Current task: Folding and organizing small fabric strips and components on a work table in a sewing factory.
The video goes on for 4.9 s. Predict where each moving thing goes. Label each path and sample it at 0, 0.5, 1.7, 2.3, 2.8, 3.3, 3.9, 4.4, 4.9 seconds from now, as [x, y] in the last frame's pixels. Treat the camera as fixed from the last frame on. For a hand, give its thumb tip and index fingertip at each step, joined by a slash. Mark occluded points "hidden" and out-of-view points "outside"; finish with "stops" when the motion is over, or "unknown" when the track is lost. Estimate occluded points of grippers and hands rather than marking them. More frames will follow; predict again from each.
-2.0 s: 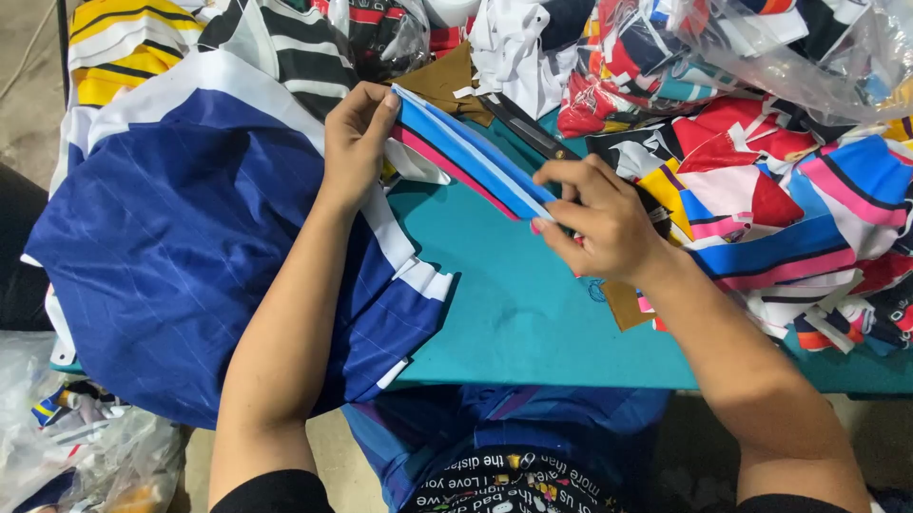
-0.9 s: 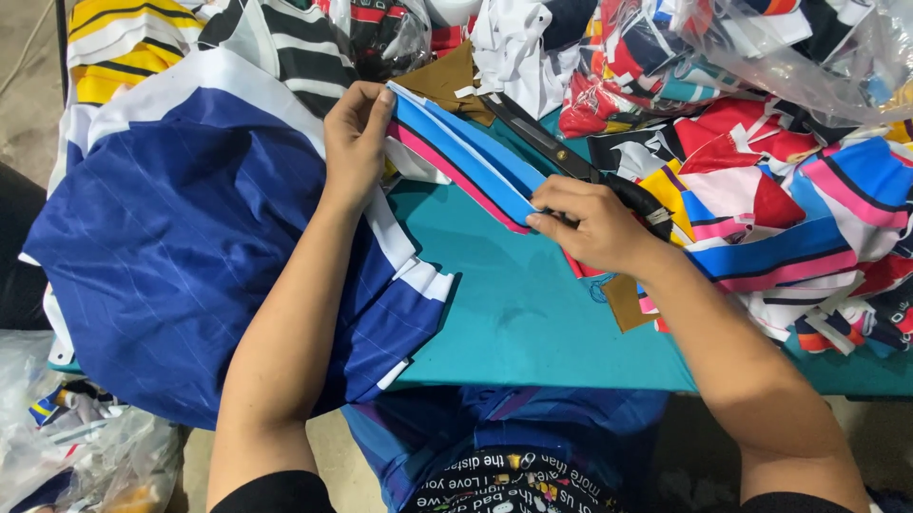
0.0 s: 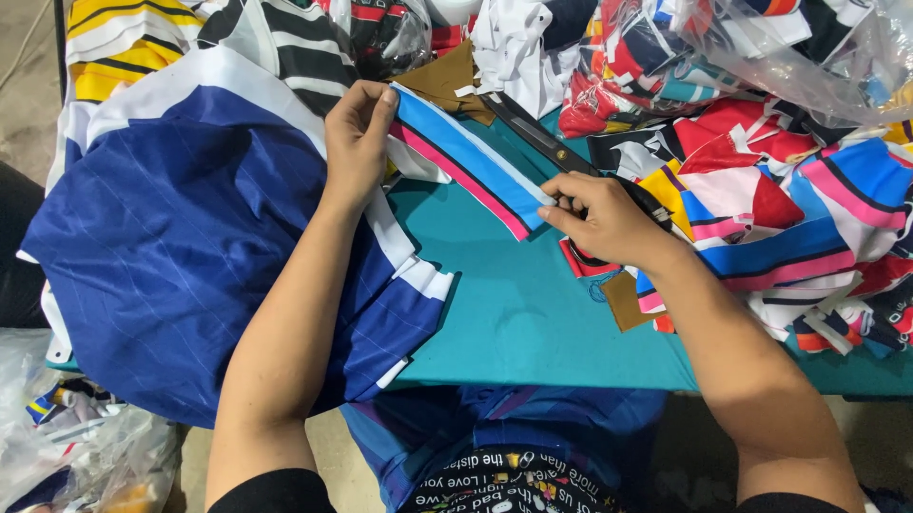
blue, black and pink striped fabric strip: [468, 162] [459, 153] [490, 148] [504, 151] [495, 179] [505, 184] [500, 179] [504, 170] [495, 175]
left hand: [390, 94]/[398, 104] [381, 89]/[392, 100] [402, 103]/[411, 105] [426, 124]/[432, 120] [426, 144]/[432, 136] [460, 172]/[469, 166] [437, 163]/[444, 139] [433, 154]/[439, 143] [425, 142]/[436, 142]
right hand: [543, 213]/[543, 205] [535, 215]/[533, 210] [580, 172]/[577, 140] [586, 162]/[576, 154] [572, 196]/[561, 183] [541, 203]/[552, 156] [567, 185]/[561, 169] [570, 170]/[568, 155] [565, 181]/[558, 164]

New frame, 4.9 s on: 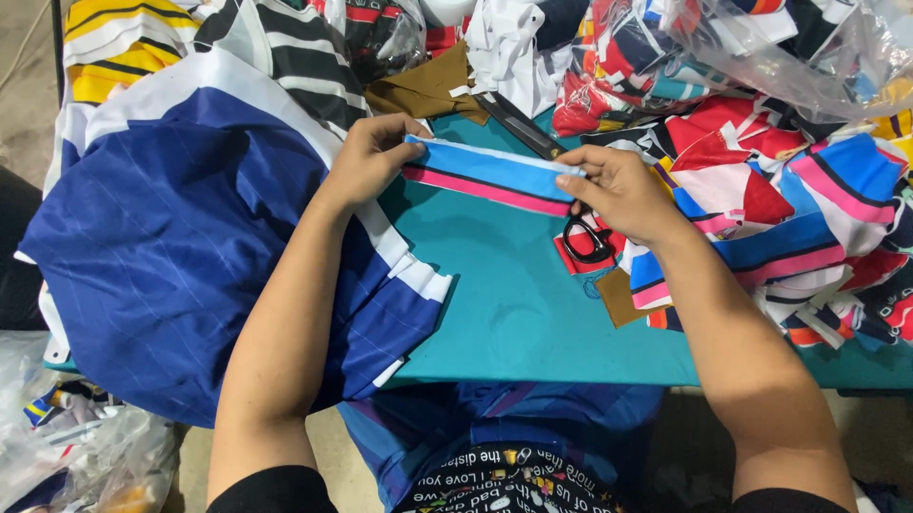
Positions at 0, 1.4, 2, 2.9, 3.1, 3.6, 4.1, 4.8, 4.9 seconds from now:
blue, black and pink striped fabric strip: [492, 175] [492, 186] [489, 187] [489, 184] [490, 187] [485, 186] [488, 186] [505, 174] [511, 175]
left hand: [423, 143]/[433, 143] [436, 173]/[440, 164] [443, 181]/[440, 169] [444, 186]/[459, 162] [444, 189]/[459, 165] [444, 184]/[456, 166] [452, 185]/[462, 169] [446, 179]/[452, 174] [448, 187]/[455, 178]
right hand: [561, 182]/[554, 164] [542, 191]/[536, 166] [531, 202]/[527, 191] [532, 192]/[529, 186] [535, 199]/[534, 193] [535, 188]/[534, 191] [530, 194]/[527, 181] [568, 167]/[563, 163] [576, 167]/[576, 157]

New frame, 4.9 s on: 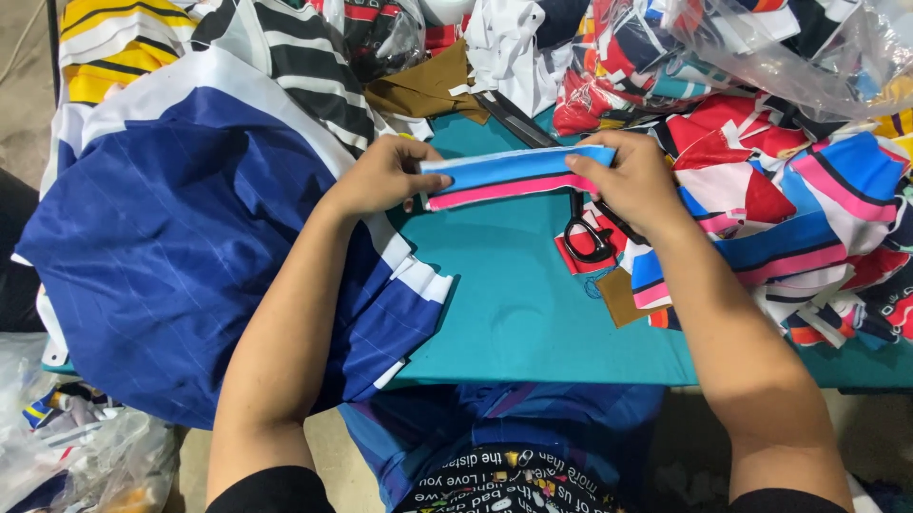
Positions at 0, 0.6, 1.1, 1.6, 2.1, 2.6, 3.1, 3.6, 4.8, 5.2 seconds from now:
blue, black and pink striped fabric strip: [511, 172] [499, 199] [469, 211] [492, 186] [541, 197] [509, 194] [515, 198] [527, 192] [511, 200] [509, 204]
left hand: [447, 184]/[455, 176] [458, 209]/[466, 186] [455, 167]/[463, 172] [469, 206]/[485, 177] [498, 195]/[547, 159] [504, 208]/[515, 179] [502, 198]/[501, 188] [509, 201]/[520, 206] [503, 202]/[515, 202] [502, 212]/[514, 206]
right hand: [577, 164]/[577, 153] [534, 172]/[524, 154] [459, 183]/[460, 158] [520, 210]/[498, 142] [539, 193]/[536, 183] [521, 196]/[522, 187] [527, 193]/[525, 185] [542, 175]/[544, 169] [526, 200]/[511, 164] [515, 205]/[499, 179]

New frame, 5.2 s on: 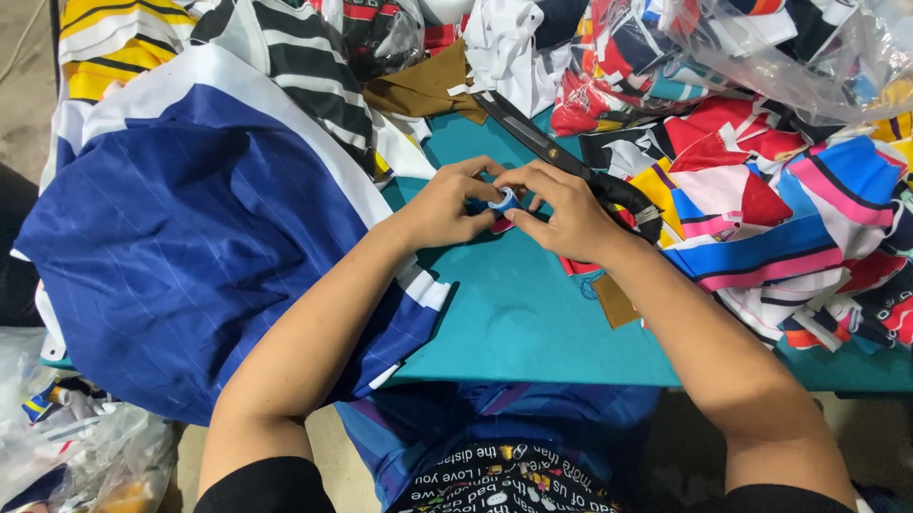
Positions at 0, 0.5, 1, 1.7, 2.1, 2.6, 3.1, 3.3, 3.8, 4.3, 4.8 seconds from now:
blue, black and pink striped fabric strip: [504, 205] [508, 190] [516, 189] [518, 189] [520, 189] [518, 192] [521, 192] [518, 192] [514, 185] [538, 156] [551, 148]
left hand: [497, 213]/[509, 207] [501, 193]/[497, 167] [506, 196]/[498, 182] [504, 180]/[509, 176] [507, 175]/[510, 163] [508, 201]/[512, 191] [508, 200]/[515, 181] [505, 194]/[514, 177] [509, 181]/[508, 177] [540, 174]/[531, 144] [547, 157]/[553, 168]
right hand: [510, 206]/[494, 180] [522, 189]/[522, 178] [520, 197]/[519, 184] [512, 192]/[518, 183] [515, 195]/[514, 178] [518, 191]/[521, 177] [515, 197]/[512, 187] [514, 198]/[509, 187] [516, 195]/[509, 183] [546, 162]/[534, 153] [554, 155]/[550, 141]

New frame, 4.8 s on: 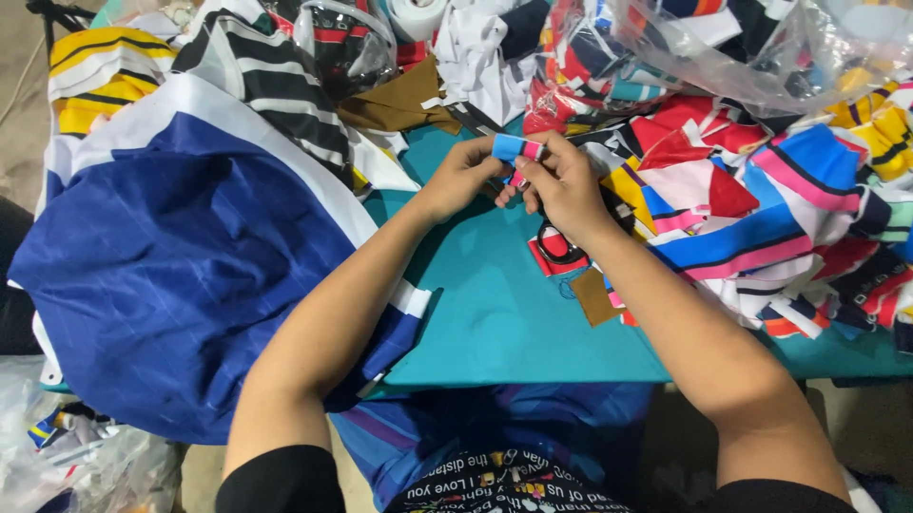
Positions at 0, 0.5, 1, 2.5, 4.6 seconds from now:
blue, black and pink striped fabric strip: [516, 154] [514, 156] [513, 155] [681, 25] hidden
left hand: [511, 163]/[518, 173] [507, 157]/[516, 167] [509, 147]/[518, 160] [524, 179]/[517, 183] [632, 109]/[542, 11]
right hand: [521, 160]/[517, 147] [522, 159]/[509, 149] [525, 155]/[517, 139] [791, 54]/[790, 16] unknown

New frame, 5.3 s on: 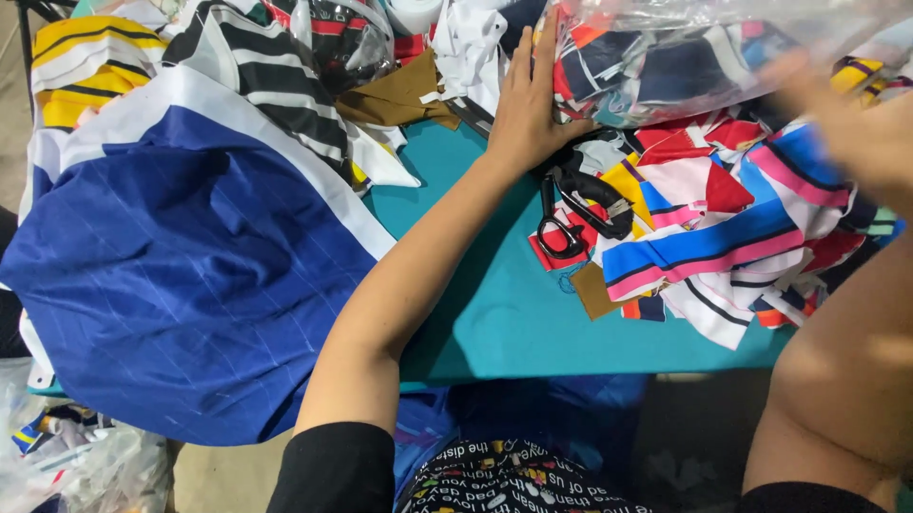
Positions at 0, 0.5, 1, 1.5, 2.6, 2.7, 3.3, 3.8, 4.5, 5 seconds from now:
clear plastic bag of folded fabric pieces: [671, 60] [641, 40] [647, 55] [665, 51] [633, 65] stops
red and pale pink fabric piece: [695, 182] [695, 182] [695, 182] [695, 182] [695, 182] [695, 182] [695, 182] [695, 182] [680, 192] [666, 207]
left hand: [602, 121]/[548, 19] [580, 106]/[539, 26] [608, 106]/[542, 11] [629, 84]/[557, 10] [430, 322]/[444, 270] [391, 319]/[412, 282] [415, 230]/[448, 206] [597, 207]/[613, 202] [639, 175]/[642, 170] [536, 225]/[537, 224]
right hand: [765, 79]/[771, 75] [578, 33]/[567, 8] [681, 202]/[762, 111] [682, 90]/[756, 13] [634, 227]/[620, 199] [624, 233]/[611, 206] [597, 226]/[582, 204] [707, 254]/[681, 246] [680, 218]/[703, 185] [728, 163]/[720, 157]

